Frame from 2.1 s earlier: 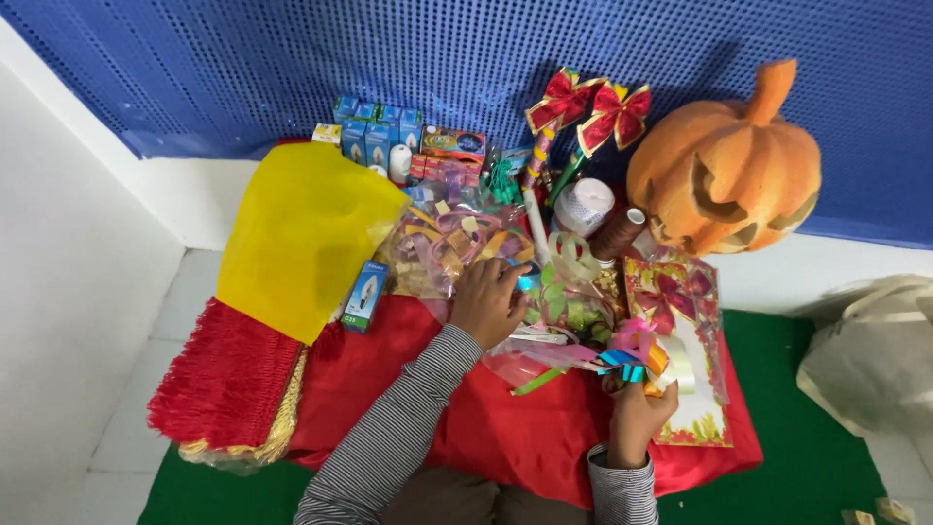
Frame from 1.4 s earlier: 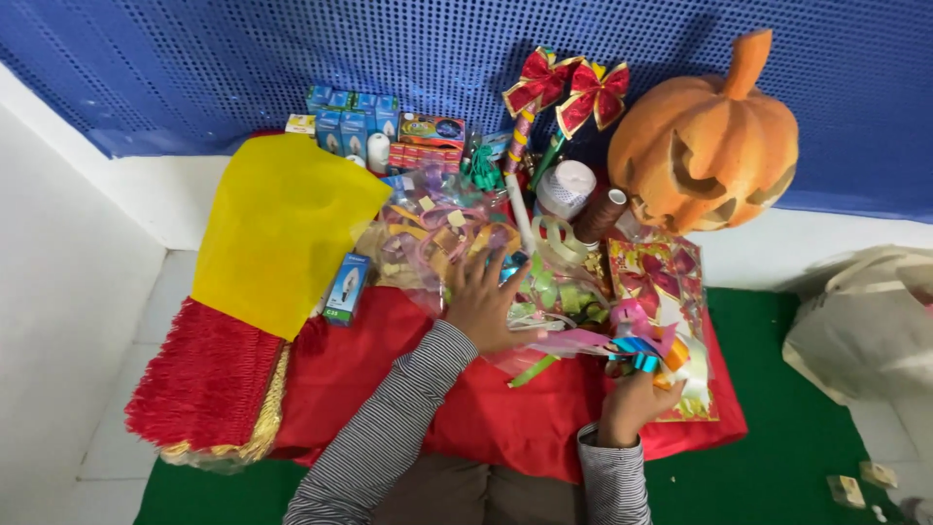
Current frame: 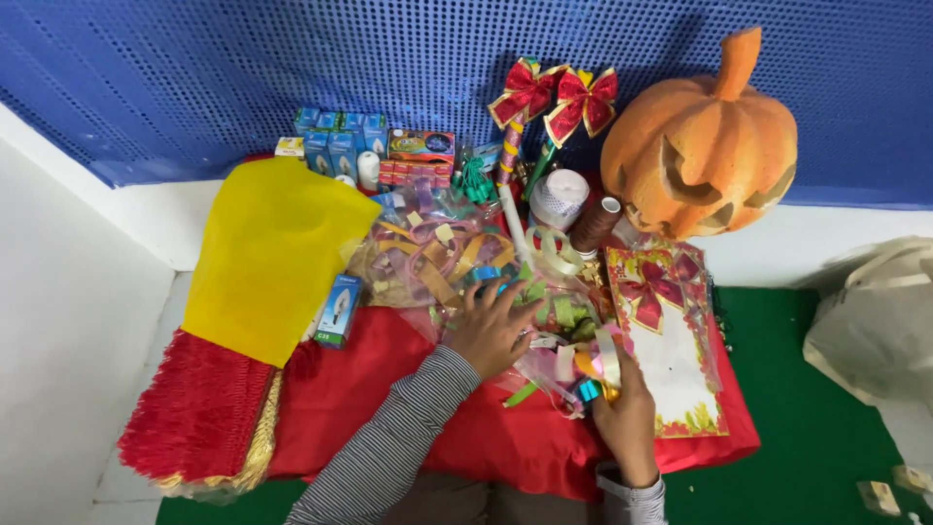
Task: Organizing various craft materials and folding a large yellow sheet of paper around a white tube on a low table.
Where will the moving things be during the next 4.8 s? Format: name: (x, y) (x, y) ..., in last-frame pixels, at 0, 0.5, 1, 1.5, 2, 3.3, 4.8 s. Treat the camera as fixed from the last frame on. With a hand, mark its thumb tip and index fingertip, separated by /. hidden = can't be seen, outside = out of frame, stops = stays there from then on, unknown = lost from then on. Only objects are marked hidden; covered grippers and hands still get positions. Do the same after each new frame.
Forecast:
bunch of multicolored ribbons: (590, 367) (576, 388) (577, 401) stops
black and red scissors: hidden hidden hidden hidden (592, 297) (389, 381) (382, 384)
left hand: (529, 331)/(539, 296) (533, 328)/(545, 294) (565, 323)/(560, 327) (573, 331)/(568, 325) (577, 315)/(573, 300) (385, 369)/(378, 360) (388, 388)/(377, 365)
right hand: (598, 392)/(617, 346) (584, 412)/(592, 370) (585, 419)/(587, 392) stops

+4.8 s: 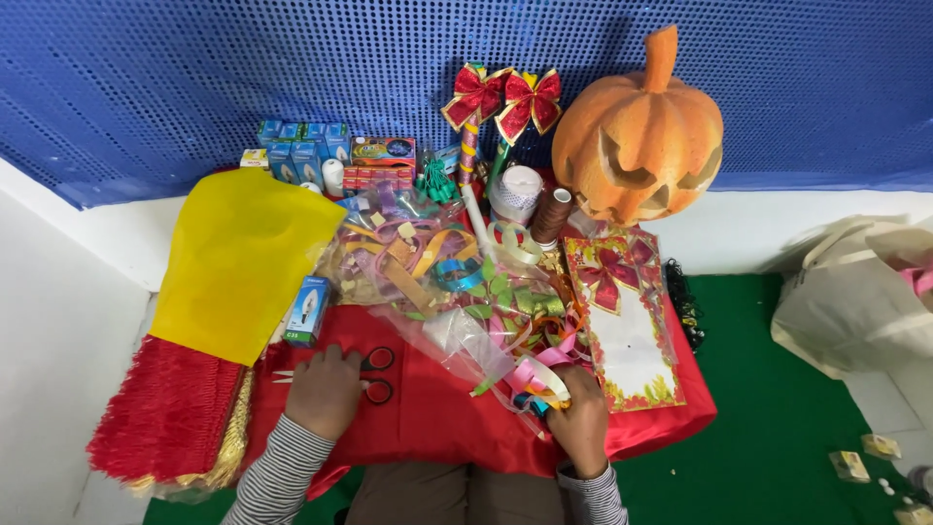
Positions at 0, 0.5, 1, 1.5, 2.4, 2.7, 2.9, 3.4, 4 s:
bunch of multicolored ribbons: (541, 381) (547, 378) (544, 378) (544, 379) (557, 369) (558, 363) (544, 353) (535, 352) (524, 371)
left hand: (359, 382)/(348, 361) (484, 370)/(479, 340) (505, 364)/(487, 323) (503, 365)/(488, 334) (531, 390)/(529, 370) (531, 402)/(534, 364) (530, 401)/(524, 369) (486, 371)/(484, 341) (489, 360)/(487, 340)
right hand: (552, 399)/(551, 373) (554, 393)/(579, 352) (561, 398)/(558, 370) (556, 396)/(559, 373) (543, 382)/(579, 341) (566, 386)/(593, 327) (563, 372)/(574, 293) (558, 352)/(542, 317) (549, 371)/(525, 351)

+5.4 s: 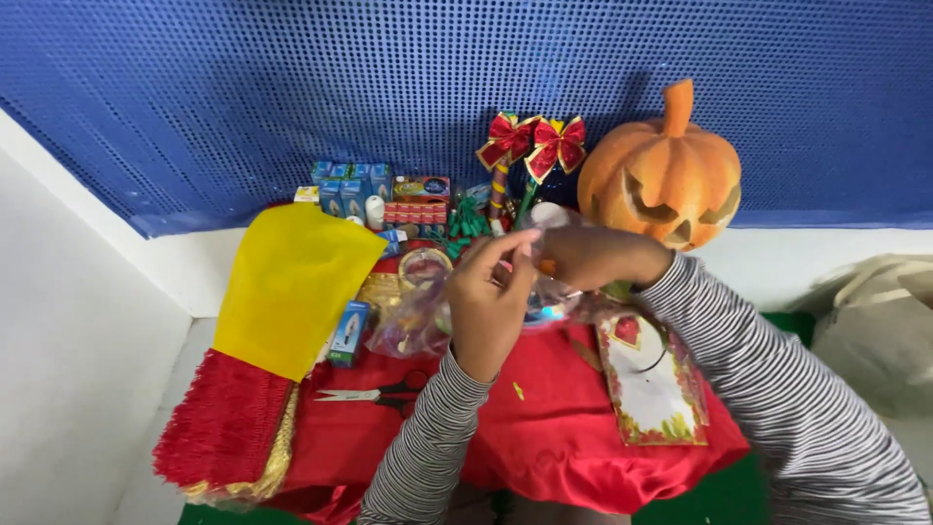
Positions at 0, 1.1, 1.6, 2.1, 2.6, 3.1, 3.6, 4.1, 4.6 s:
clear plastic bag of ribbons: (445, 306) (428, 345) (423, 365) (436, 375) (428, 381) (434, 386) (427, 397) (428, 405) (434, 395)
cream satin ribbon: (540, 287) (540, 287) (528, 289) (541, 258) (811, 366) (548, 410) (564, 410) (575, 392) (574, 376)
gold glitter ribbon strip: hidden hidden hidden hidden (718, 410) (668, 436) (624, 459) (586, 480) (586, 480)
left hand: (522, 252)/(536, 231) (380, 265)/(382, 245) (403, 308)/(402, 287) (428, 326)/(425, 303) (503, 361)/(500, 329) (532, 378)/(534, 351) (531, 366)/(534, 336) (521, 338)/(520, 295) (520, 322)/(513, 283)
right hand: (543, 292)/(537, 274) (569, 325)/(548, 316) (532, 309)/(523, 265) (563, 273)/(561, 259) (774, 395)/(779, 385) (556, 409)/(526, 379) (584, 398)/(539, 353) (631, 348)/(593, 312) (618, 455)/(610, 432)

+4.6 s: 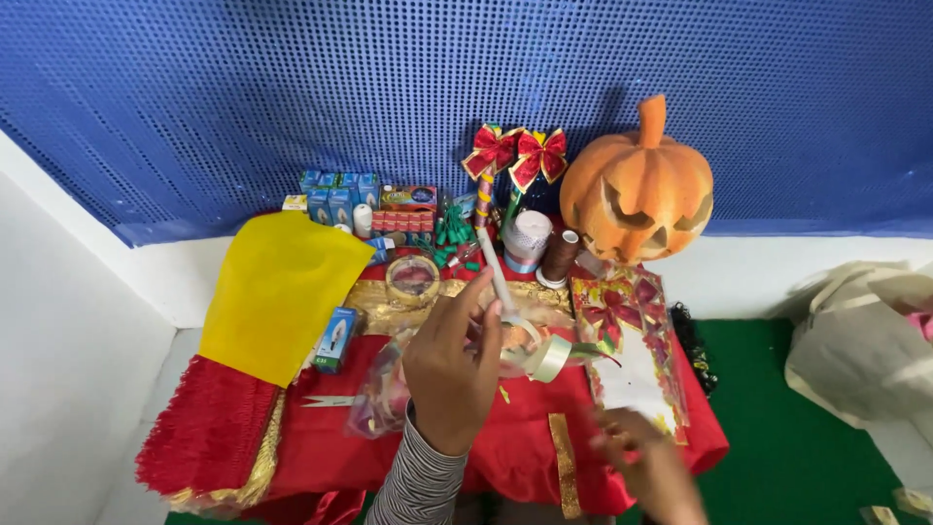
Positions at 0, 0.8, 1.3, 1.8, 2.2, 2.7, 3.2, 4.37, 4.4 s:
clear plastic bag of ribbons: (411, 379) (408, 377) (405, 389) (404, 392) (408, 393) (411, 393) (415, 383) (470, 420) (474, 420)
cream satin ribbon: (544, 357) (506, 379) (510, 442) (516, 453) (517, 462) (528, 440) (541, 412) (507, 438) (508, 438)
gold glitter ribbon strip: (563, 464) (561, 469) (591, 413) (602, 430) hidden hidden hidden hidden hidden
left hand: (495, 309)/(488, 270) (450, 316)/(431, 277) (492, 380)/(489, 347) (498, 402)/(500, 371) (502, 430)/(519, 398) (503, 423)/(520, 388) (499, 398)/(514, 361) (607, 518)/(625, 498) outside/(627, 503)
right hand: (598, 442)/(591, 419) (564, 462)/(552, 444) (618, 411)/(617, 401) (607, 460)/(631, 446) (516, 457)/(514, 450) (513, 457)/(498, 441) (641, 424)/(651, 403) (520, 434)/(520, 408) (519, 434)/(519, 403)

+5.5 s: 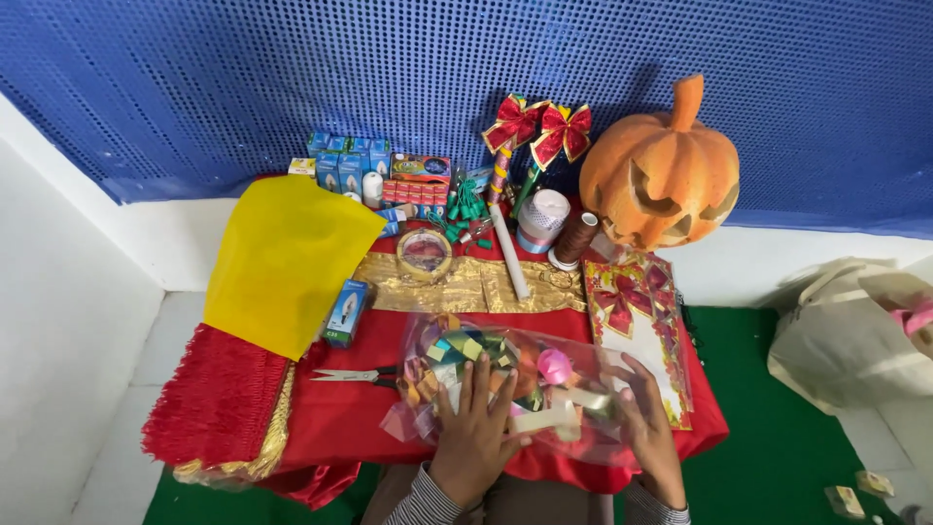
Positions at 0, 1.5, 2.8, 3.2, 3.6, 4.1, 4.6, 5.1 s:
clear plastic bag of ribbons: (510, 391) (570, 346) (595, 342) stops
cream satin ribbon: (554, 413) (612, 364) (640, 353) stops
white tube: (509, 251) (509, 251) (503, 249) (503, 249) (516, 245) (547, 252) (534, 383) (463, 359)
left hand: (532, 433)/(509, 372) (584, 424)/(578, 360) (502, 410)/(481, 363) (500, 410)/(481, 363) (500, 410)/(482, 363) (497, 409)/(482, 364) (466, 406)/(433, 365) (334, 359)/(314, 330)
right hand: (622, 390)/(622, 355) (657, 374)/(668, 363) (501, 281)/(531, 286) (513, 282)/(532, 285) (522, 257)/(533, 245) (562, 277)/(575, 256) (617, 378)/(600, 375) (535, 386)/(512, 370)

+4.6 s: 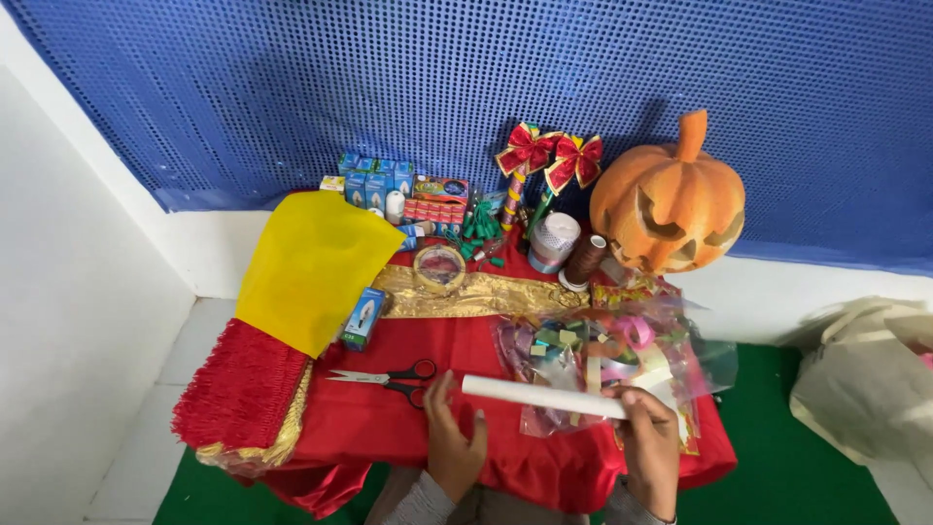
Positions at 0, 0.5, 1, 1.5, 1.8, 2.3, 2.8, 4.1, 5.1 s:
white tube: (545, 397) (477, 370) (504, 350) (567, 332) (591, 333) (579, 335) (544, 357) (593, 364) (575, 369)
large yellow sheet: (312, 270) (312, 270) (312, 267) (463, 369) (482, 383) (430, 364) (436, 360) (502, 376) (477, 353)
left hand: (479, 417)/(448, 374) (358, 361)/(341, 332) (308, 348)/(298, 345) (523, 455)/(521, 441) (523, 460)/(518, 423) (471, 426)/(446, 378) (471, 423)/(452, 374) (517, 441)/(519, 405) (496, 429)/(482, 365)
right hand: (629, 397)/(612, 393) (547, 401)/(525, 385) (560, 387)/(541, 371) (607, 382)/(594, 363) (624, 385)/(612, 366) (616, 386)/(606, 368) (562, 402)/(565, 381) (583, 355)/(592, 338) (591, 403)/(596, 379)

